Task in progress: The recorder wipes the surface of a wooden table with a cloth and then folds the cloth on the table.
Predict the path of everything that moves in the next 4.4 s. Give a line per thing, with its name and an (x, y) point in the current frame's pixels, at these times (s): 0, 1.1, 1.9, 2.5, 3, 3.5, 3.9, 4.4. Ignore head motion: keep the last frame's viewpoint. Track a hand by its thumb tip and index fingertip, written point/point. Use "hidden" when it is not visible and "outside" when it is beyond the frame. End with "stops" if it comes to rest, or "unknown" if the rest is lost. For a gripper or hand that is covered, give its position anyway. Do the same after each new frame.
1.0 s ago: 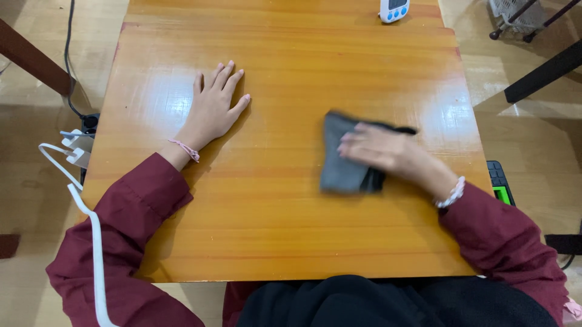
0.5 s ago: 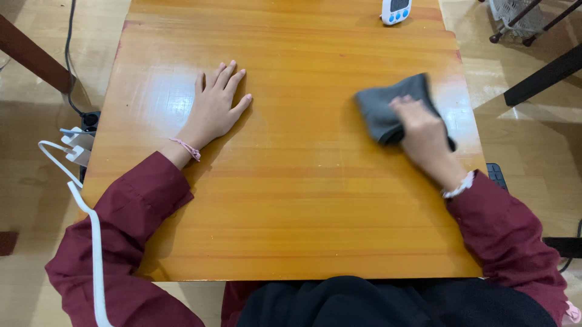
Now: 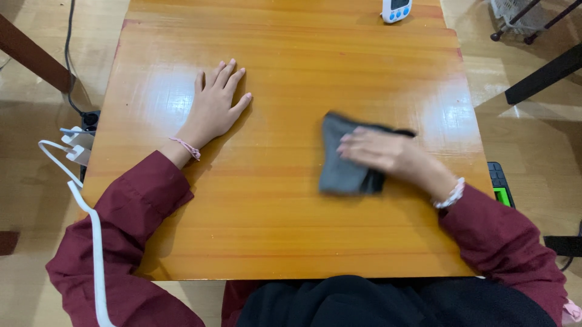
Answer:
gray cloth with black trim: (355, 153) (346, 168) (347, 164) (384, 118) (384, 116) (376, 127) (373, 132) (324, 166)
left hand: (248, 97)/(239, 70) (248, 97)/(240, 70) (249, 96)/(240, 69) (248, 98)/(239, 71) (248, 97)/(238, 70) (249, 96)/(240, 69) (250, 96)/(240, 68) (220, 65)/(179, 21)
right hand: (364, 159)/(345, 152) (357, 173)/(333, 165) (357, 165)/(343, 153) (390, 128)/(374, 120) (391, 131)/(378, 111) (386, 141)/(369, 123) (382, 147)/(366, 128) (341, 203)/(311, 159)

